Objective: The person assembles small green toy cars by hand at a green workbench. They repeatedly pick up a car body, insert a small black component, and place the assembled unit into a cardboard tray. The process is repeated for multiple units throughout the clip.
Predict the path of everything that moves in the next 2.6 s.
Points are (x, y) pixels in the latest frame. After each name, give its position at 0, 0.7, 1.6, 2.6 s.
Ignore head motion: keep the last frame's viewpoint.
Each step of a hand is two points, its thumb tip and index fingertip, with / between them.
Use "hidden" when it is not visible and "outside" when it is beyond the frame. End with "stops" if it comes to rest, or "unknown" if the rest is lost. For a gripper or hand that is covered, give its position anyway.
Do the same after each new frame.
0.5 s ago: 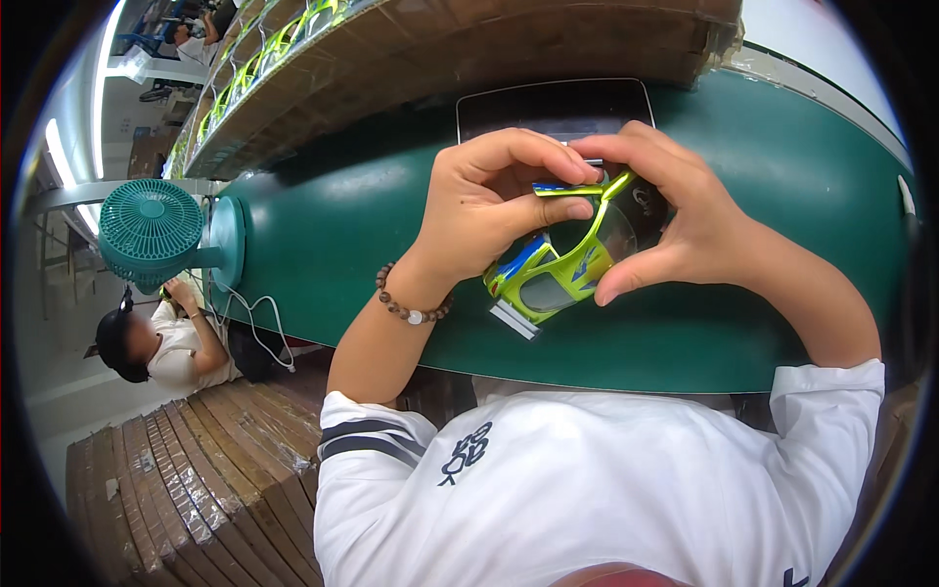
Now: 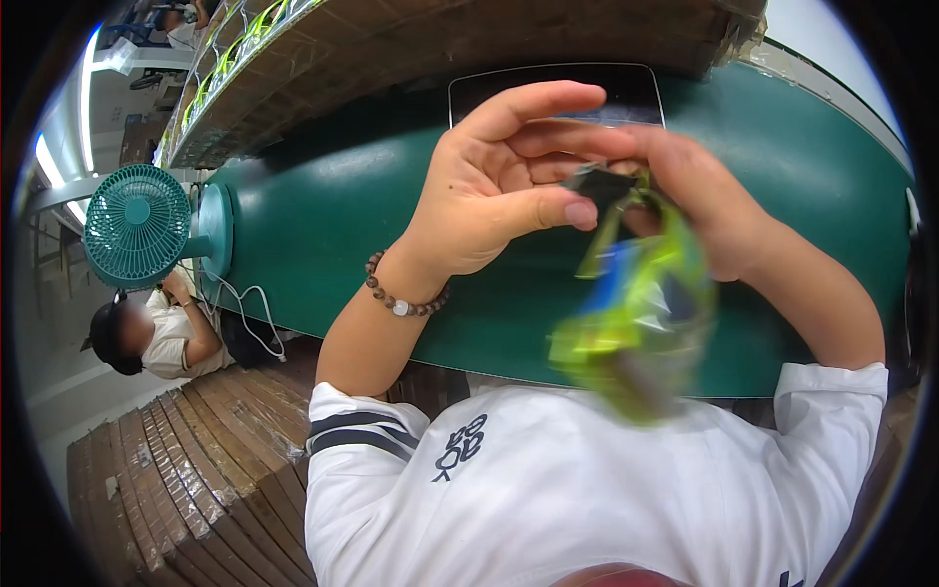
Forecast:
green toy car body: (640, 301) (732, 199) (631, 157) (561, 120)
left hand: (586, 214)/(589, 88) (636, 221)/(651, 110) (622, 227)/(582, 61) (561, 177)/(474, 60)
right hand: (647, 156)/(581, 169) (617, 175)/(587, 255) (706, 52)/(687, 66) (736, 70)/(698, 80)

